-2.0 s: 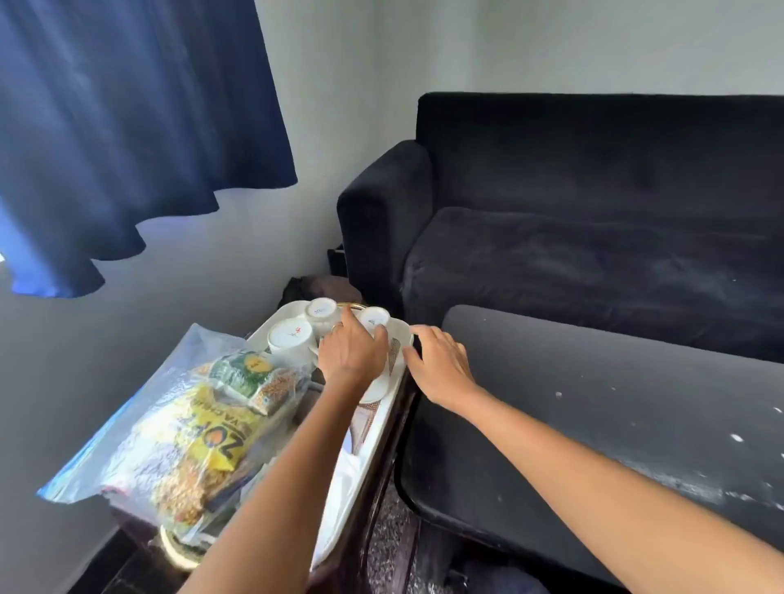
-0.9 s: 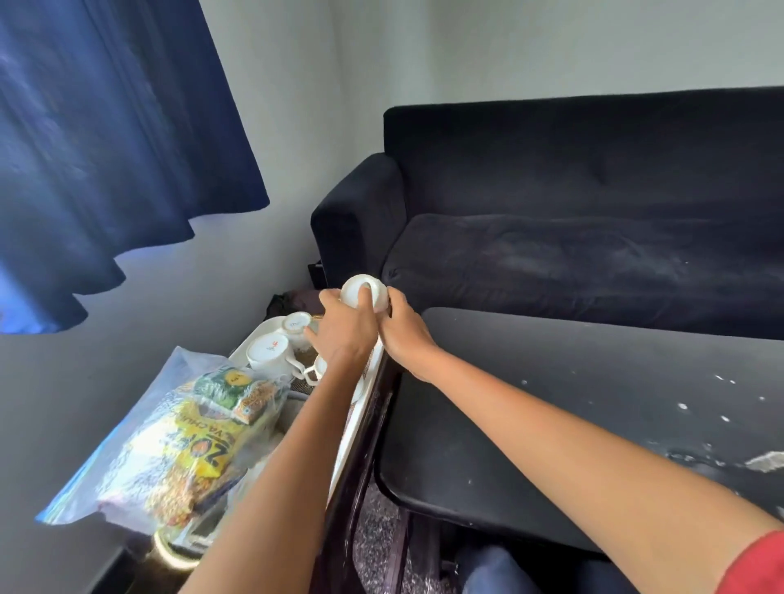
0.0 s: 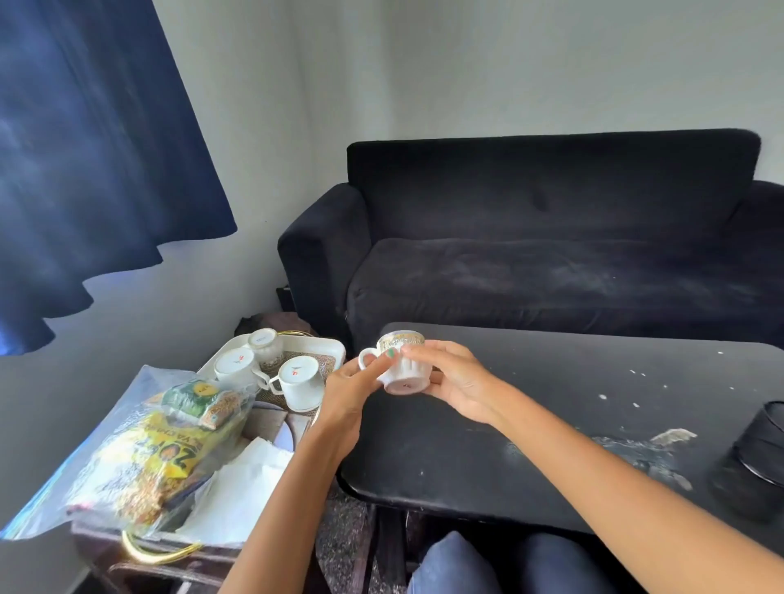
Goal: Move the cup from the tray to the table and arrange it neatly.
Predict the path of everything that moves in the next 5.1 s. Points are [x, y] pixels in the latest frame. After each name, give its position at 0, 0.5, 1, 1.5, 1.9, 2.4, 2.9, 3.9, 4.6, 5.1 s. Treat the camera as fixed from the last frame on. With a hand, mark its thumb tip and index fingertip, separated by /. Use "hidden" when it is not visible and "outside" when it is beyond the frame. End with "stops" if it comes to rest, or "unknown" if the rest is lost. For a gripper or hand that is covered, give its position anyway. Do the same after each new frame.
small gold-trimmed white teacup: [402, 361] [432, 424] [465, 428] [465, 412] stops
small gold-trimmed white teacup: [266, 345] [266, 345] [266, 345] [266, 345] [266, 345] [266, 345] [266, 345] [268, 340] [298, 313] [389, 325]
left hand: [402, 356]/[402, 367] [435, 422]/[423, 399] [458, 428]/[456, 408] [451, 412]/[449, 382] [450, 414]/[448, 380] [460, 415]/[450, 375] [360, 366]/[360, 340] [276, 342]/[251, 340] [314, 314]/[282, 303] [399, 341]/[379, 302]
right hand: [400, 352]/[405, 351] [429, 445]/[423, 406] [449, 449]/[456, 409] [452, 424]/[460, 392] [451, 425]/[460, 390] [453, 431]/[468, 371] [367, 368]/[362, 355] [286, 358]/[271, 352] [319, 317]/[309, 322] [400, 294]/[383, 335]

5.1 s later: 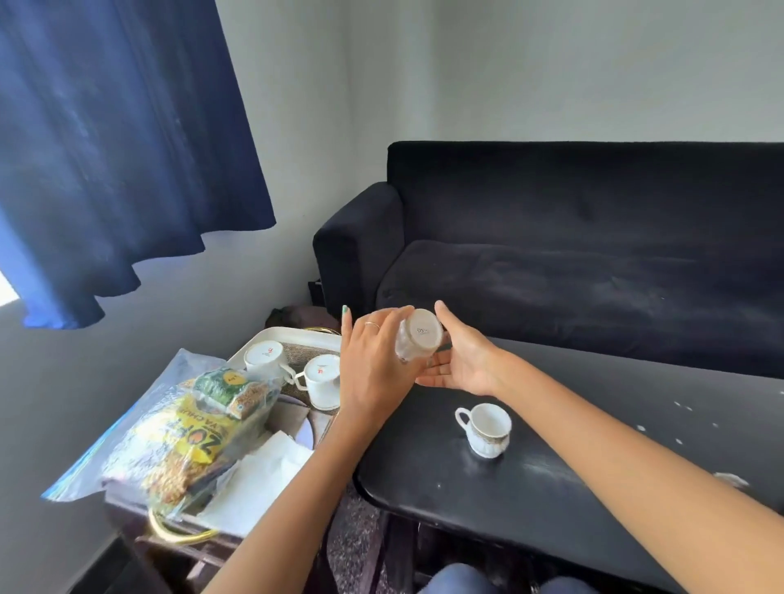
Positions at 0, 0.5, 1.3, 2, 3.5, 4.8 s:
small gold-trimmed white teacup: [419, 334] [466, 356] [543, 404] [557, 459] [546, 439] [550, 435]
left hand: [428, 352]/[410, 310] [443, 334]/[434, 340] [551, 412]/[547, 379] [559, 472]/[552, 427] [515, 432]/[508, 389] [331, 406]/[313, 392]
right hand: [432, 303]/[411, 343] [470, 339]/[462, 349] [541, 409]/[534, 383] [555, 479]/[556, 435] [526, 424]/[541, 392] [327, 398]/[346, 372]

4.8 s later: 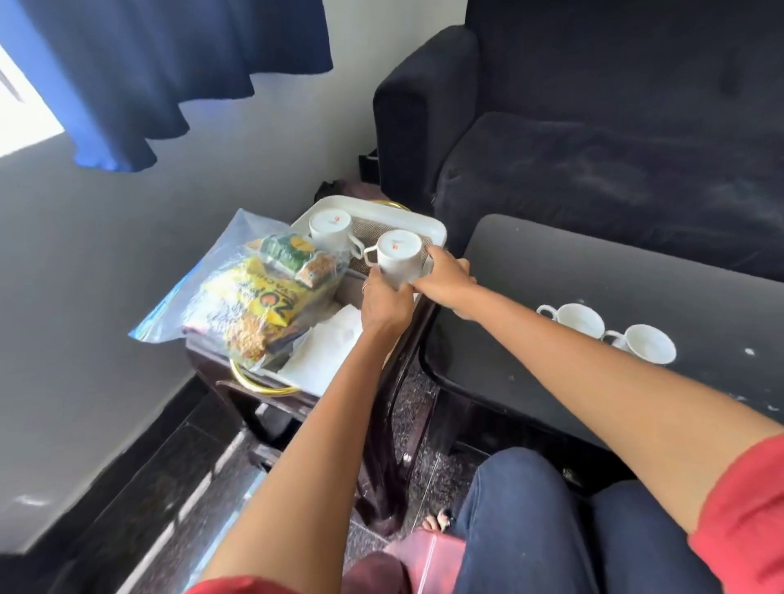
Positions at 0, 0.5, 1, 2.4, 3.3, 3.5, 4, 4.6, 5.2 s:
plain white straight-sided mug: [399, 257] [402, 248] [453, 216] [544, 324] [579, 370] stops
left hand: [407, 286]/[385, 269] [407, 275]/[395, 258] [436, 223]/[436, 228] [556, 326]/[540, 298] [574, 377]/[566, 330] [576, 372]/[565, 323] [574, 378]/[555, 322] [452, 261]/[436, 228] [351, 240]/[318, 213]
right hand: [402, 276]/[422, 251] [406, 267]/[420, 238] [449, 231]/[471, 209] [538, 341]/[548, 289] [564, 389]/[575, 343] [565, 384]/[577, 340] [566, 388]/[602, 328] [460, 259]/[458, 240] [357, 254]/[362, 246]

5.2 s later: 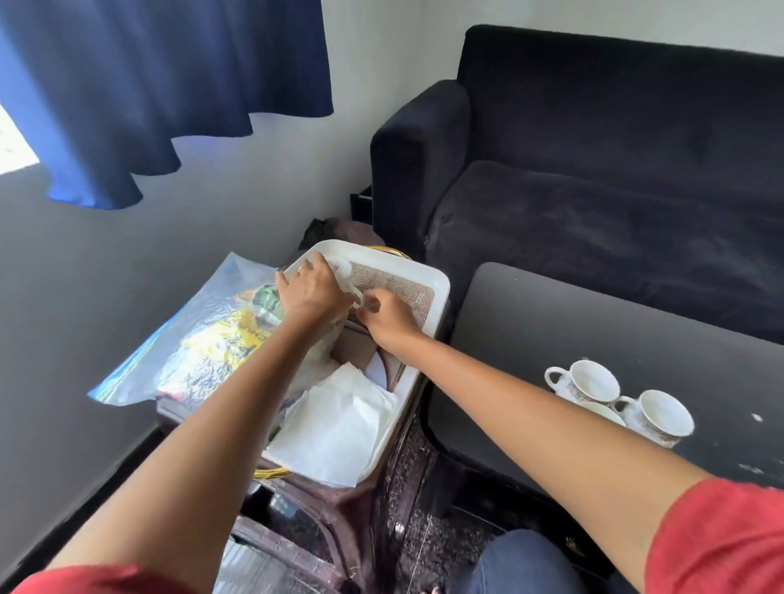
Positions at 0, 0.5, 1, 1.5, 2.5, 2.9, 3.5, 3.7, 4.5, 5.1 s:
plain white straight-sided mug: [339, 278] [352, 279] [446, 276] [583, 322] [687, 466] [662, 474] stops
left hand: [351, 291]/[315, 261] [374, 288]/[327, 261] [477, 301]/[427, 250] [608, 305]/[578, 330] [729, 501]/[682, 424] [688, 502]/[668, 433] [690, 496]/[668, 423] [658, 433]/[653, 394] [583, 390]/[577, 354] [583, 367]/[578, 335]
right hand: [357, 308]/[361, 297] [374, 305]/[380, 298] [479, 265]/[440, 325] [598, 315]/[566, 311] [698, 503]/[702, 424] [662, 503]/[680, 435] [673, 510]/[684, 434] [704, 458]/[716, 412] [591, 390]/[596, 356] [591, 372]/[595, 341]

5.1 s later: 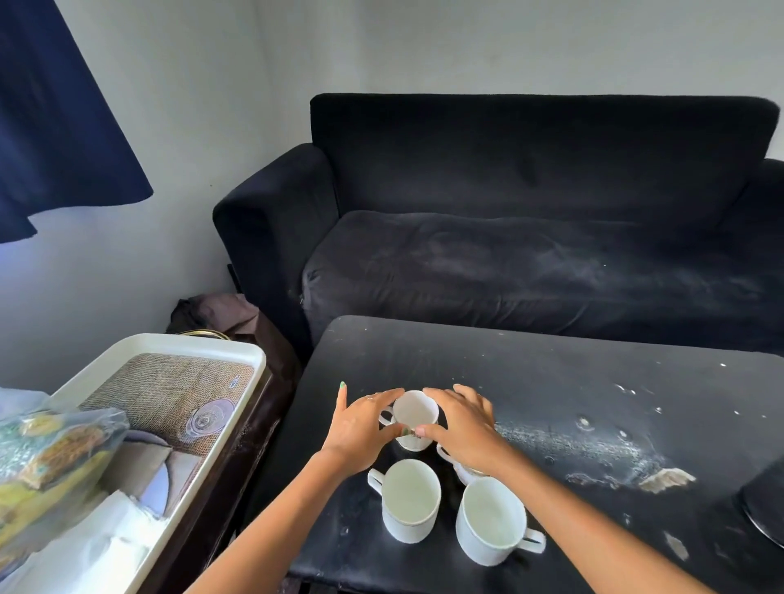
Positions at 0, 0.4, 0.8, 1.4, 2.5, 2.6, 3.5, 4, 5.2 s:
small gold-trimmed white teacup: [414, 418] [421, 382] [427, 359] stops
small gold-trimmed white teacup: [467, 469] [467, 469] [467, 469] [467, 469] [489, 404] [489, 394] [489, 376] [486, 367] [485, 365]
left hand: [406, 417]/[402, 381] [409, 379]/[406, 349] [412, 361]/[412, 332] [427, 377]/[416, 344] [467, 422]/[467, 373] [469, 420]/[468, 367] [431, 369]/[386, 342] [433, 370]/[407, 359] [414, 405]/[394, 377]
right hand: [416, 420]/[422, 383] [423, 382]/[430, 351] [428, 358]/[436, 333] [448, 391]/[454, 356] [468, 405]/[485, 369] [470, 395]/[485, 360] [474, 393]/[492, 361] [473, 383]/[488, 356] [491, 406]/[504, 384]

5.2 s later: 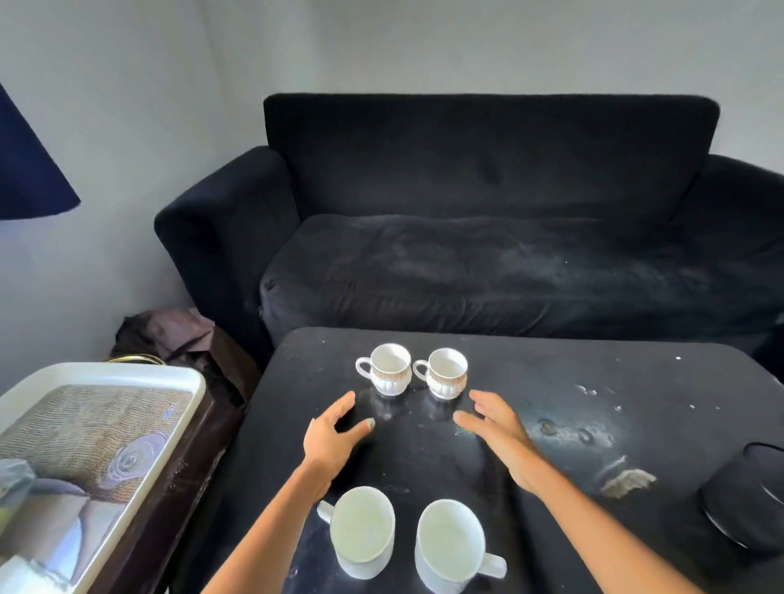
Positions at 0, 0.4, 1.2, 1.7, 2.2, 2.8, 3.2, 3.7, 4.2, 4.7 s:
plain white straight-sided mug: [363, 530] [363, 530] [364, 512] [374, 456] [378, 424] stops
plain white straight-sided mug: [450, 545] [450, 545] [450, 545] [450, 545] [450, 545] [449, 541] [452, 511] [450, 435] [449, 430] [448, 427]
left hand: [372, 422]/[351, 392] [342, 478]/[340, 460] [362, 521]/[347, 455] [367, 461]/[361, 407] [372, 425]/[366, 384] [422, 532]/[417, 477] [446, 522]/[432, 473] [446, 440]/[437, 415] [399, 465]/[354, 453] [393, 441]/[342, 418]
right hand: [451, 418]/[466, 392] [451, 471]/[454, 442] [372, 531]/[378, 459] [379, 466]/[384, 418] [383, 431]/[390, 401] [438, 569]/[456, 487] [444, 554]/[455, 483] [447, 451]/[453, 406] [445, 479]/[506, 429] [427, 452]/[489, 420]

